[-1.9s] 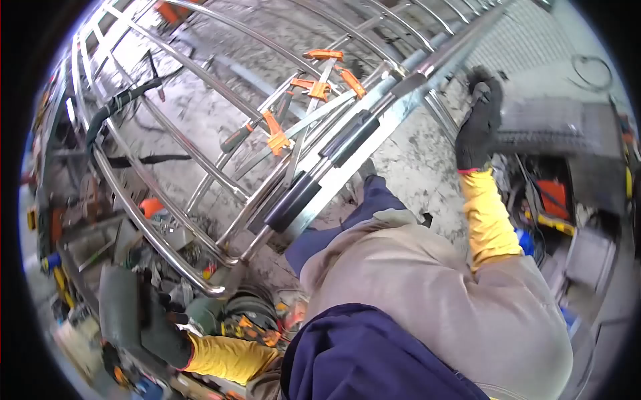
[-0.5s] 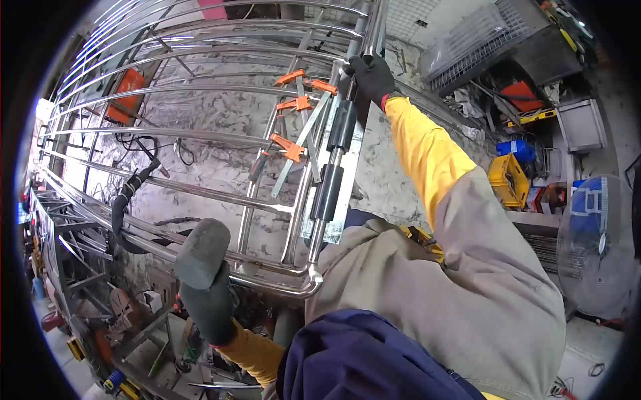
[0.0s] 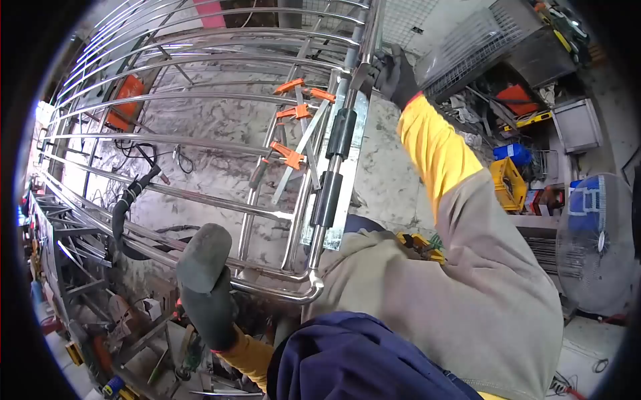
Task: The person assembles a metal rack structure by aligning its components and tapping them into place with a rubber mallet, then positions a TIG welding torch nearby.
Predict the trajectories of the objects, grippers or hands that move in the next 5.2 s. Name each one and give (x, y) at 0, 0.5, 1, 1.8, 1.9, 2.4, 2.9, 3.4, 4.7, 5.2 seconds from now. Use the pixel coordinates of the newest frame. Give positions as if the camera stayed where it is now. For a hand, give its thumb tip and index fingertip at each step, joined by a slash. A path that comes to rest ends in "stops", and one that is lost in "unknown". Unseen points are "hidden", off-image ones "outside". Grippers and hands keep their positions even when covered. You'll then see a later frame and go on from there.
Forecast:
rubber mallet with wooden handle and blue grip: (204, 259) (203, 258) (202, 258) (203, 259) (204, 259) (203, 259) (204, 258) (204, 258) (197, 182) (251, 122)
long stainless steel tube with angled end: (373, 30) (372, 34) (372, 36) (372, 29) (372, 28) (372, 28) (372, 29) (371, 25) (385, 28) (391, 23)
left hand: (220, 269)/(205, 258) (222, 271)/(209, 261) (223, 269)/(210, 260) (223, 271)/(209, 261) (223, 271)/(209, 260) (223, 271)/(210, 260) (223, 269)/(212, 260) (223, 270)/(211, 260) (221, 205)/(192, 189) (261, 129)/(242, 129)
right hand: (388, 45)/(370, 48) (392, 56)/(372, 63) (377, 39)/(347, 55) (368, 39)/(353, 58) (368, 38)/(353, 58) (366, 39)/(353, 55) (363, 39)/(353, 57) (363, 39)/(352, 56) (362, 76)/(353, 68) (372, 66)/(383, 42)

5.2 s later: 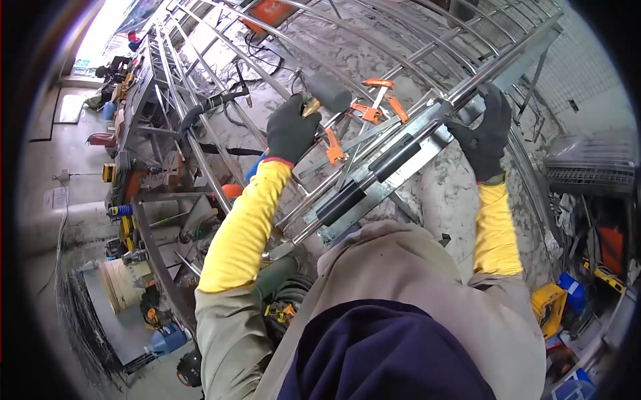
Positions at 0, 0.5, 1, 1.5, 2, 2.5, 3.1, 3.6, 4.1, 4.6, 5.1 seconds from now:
rubber mallet with wooden handle and blue grip: (317, 102) (335, 107) (317, 98) (332, 158) (341, 166) stops
long stainless steel tube with angled end: (493, 70) (509, 57) (501, 57) (501, 60) (509, 65) (506, 59) (498, 53) (497, 55) (496, 51) (487, 47) (478, 44)
left hand: (317, 114)/(305, 105) (335, 116)/(324, 109) (318, 112)/(307, 104) (329, 173)/(316, 158) (341, 182)/(328, 166) (447, 144)/(434, 136) (451, 120)/(443, 108) (451, 123)/(442, 109) (448, 125)/(440, 111) (453, 123)/(441, 112) (449, 116)/(443, 107)
right hand: (449, 109)/(478, 89) (445, 114)/(458, 82) (444, 109)/(457, 88) (443, 110)/(455, 87) (444, 114)/(454, 79) (447, 118)/(453, 81) (446, 111)/(454, 91) (443, 111)/(454, 92) (448, 111)/(453, 82) (446, 109)/(453, 86) (444, 110)/(455, 87)

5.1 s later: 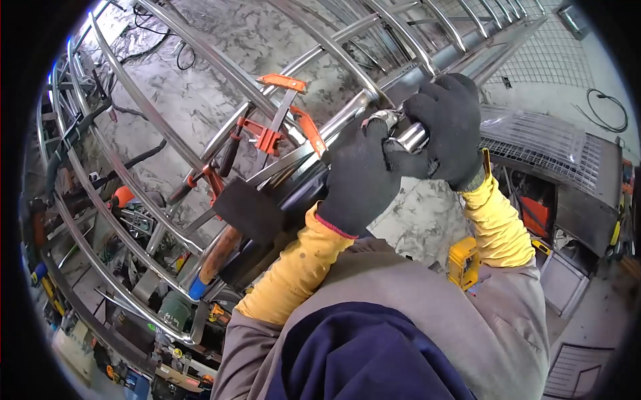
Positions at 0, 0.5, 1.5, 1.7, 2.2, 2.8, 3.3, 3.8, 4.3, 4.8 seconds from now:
TIG welding torch with pink nozzle: (92, 118) (92, 118) (92, 118) (92, 118) (74, 131) (64, 322) outside (223, 243) (281, 168) (288, 158)
long stainless steel tube with angled end: (481, 62) (485, 63) (503, 88) (499, 83) (495, 70) (501, 75) (511, 102) (508, 85) (502, 76) (504, 84)
left hand: (392, 147)/(384, 132) (396, 156)/(382, 134) (397, 206)/(372, 195) (271, 340)/(234, 309) (60, 156)/(53, 131) (74, 332)/(73, 321) outside (231, 370)/(191, 300) (282, 260)/(255, 172) (285, 239)/(276, 206)
right hand: (391, 152)/(415, 114) (394, 160)/(414, 108) (392, 162)/(411, 126) (385, 166)/(406, 120) (380, 159)/(395, 106) (392, 155)/(410, 113) (397, 165)/(412, 124) (390, 163)/(409, 120) (393, 155)/(413, 116) (396, 155)/(412, 117)

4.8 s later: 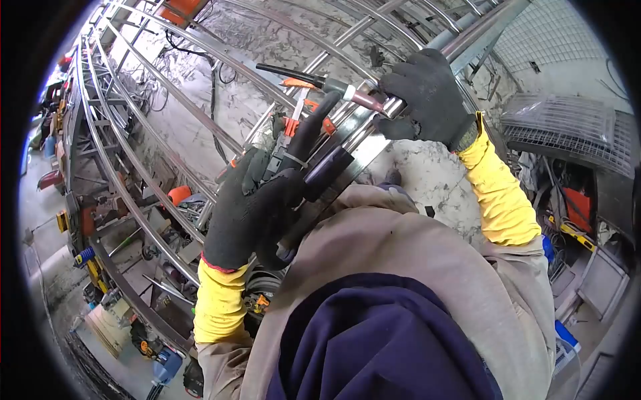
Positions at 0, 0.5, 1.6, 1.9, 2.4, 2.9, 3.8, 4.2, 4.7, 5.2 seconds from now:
TIG welding torch with pink nozzle: (306, 138) (310, 139) (307, 141) (307, 140) (301, 136) (303, 137) (171, 181) (176, 177) (174, 184) (166, 196)
long stainless steel tube with angled end: (463, 42) (467, 45) (467, 54) (466, 54) (467, 54) (470, 54) (414, 75) (419, 69) (423, 66) (417, 68)
left hand: (285, 179)/(284, 162) (301, 196)/(297, 181) (321, 197)/(303, 177) (318, 196)/(300, 178) (300, 196)/(285, 166) (299, 192)/(280, 156) (186, 238)/(206, 217) (185, 234)/(198, 210) (187, 238)/(198, 215) (187, 249)/(194, 223)
right hand: (383, 122)/(390, 90) (381, 124)/(392, 89) (384, 124)/(392, 88) (383, 123)/(391, 85) (383, 122)/(390, 89) (383, 122)/(393, 91) (377, 132)/(375, 104) (351, 118)/(353, 115) (356, 112)/(356, 122) (352, 117)/(355, 125)

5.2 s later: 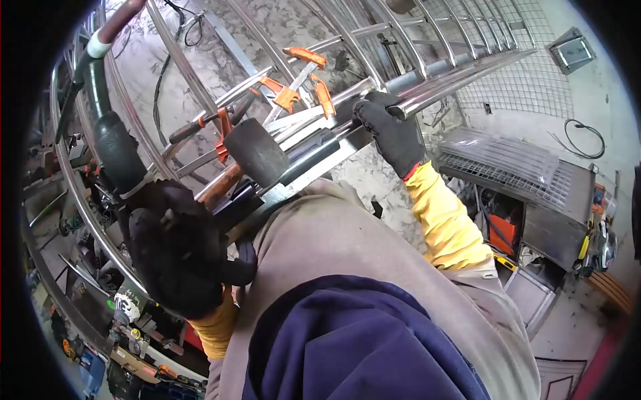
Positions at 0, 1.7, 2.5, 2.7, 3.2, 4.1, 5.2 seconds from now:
TIG welding torch with pink nozzle: (114, 140) hidden (69, 149) (75, 154) (74, 179) (73, 185) (84, 157)
long stainless steel tube with angled end: (443, 87) (432, 121) (432, 121) (432, 121) (432, 121) (432, 121) (453, 111)
left hand: (134, 222)/(148, 185) (81, 347)/(58, 325) (77, 194)/(62, 145) (81, 200)/(71, 148) (79, 215)/(82, 172) (80, 217)/(82, 180) (85, 204)/(83, 186)
right hand: (361, 107)/(359, 115) (428, 83)/(424, 59) (313, 291)/(308, 287) (285, 298)/(282, 291) (200, 256)/(201, 249) (239, 249)/(238, 242) (357, 114)/(380, 121)

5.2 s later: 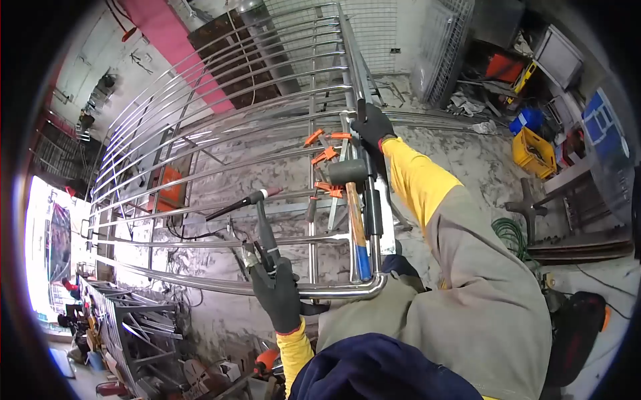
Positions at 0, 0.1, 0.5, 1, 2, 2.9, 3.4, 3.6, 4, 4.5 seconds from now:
TIG welding torch with pink nozzle: (266, 234) (267, 235) (266, 239) (265, 237) (265, 238) (262, 246) stops
left hand: (283, 262)/(274, 258) (283, 262)/(271, 255) (280, 265)/(249, 250) (280, 263)/(248, 248) (277, 264)/(246, 250) (275, 272)/(242, 257) stops
right hand: (354, 124)/(363, 116) (350, 114)/(359, 106) (353, 111)/(354, 109) (344, 114)/(350, 117) (345, 111)/(350, 116) (352, 116)/(357, 111) (352, 115)/(358, 115) (351, 116)/(357, 116) (350, 108)/(355, 101) (345, 106)/(347, 107)

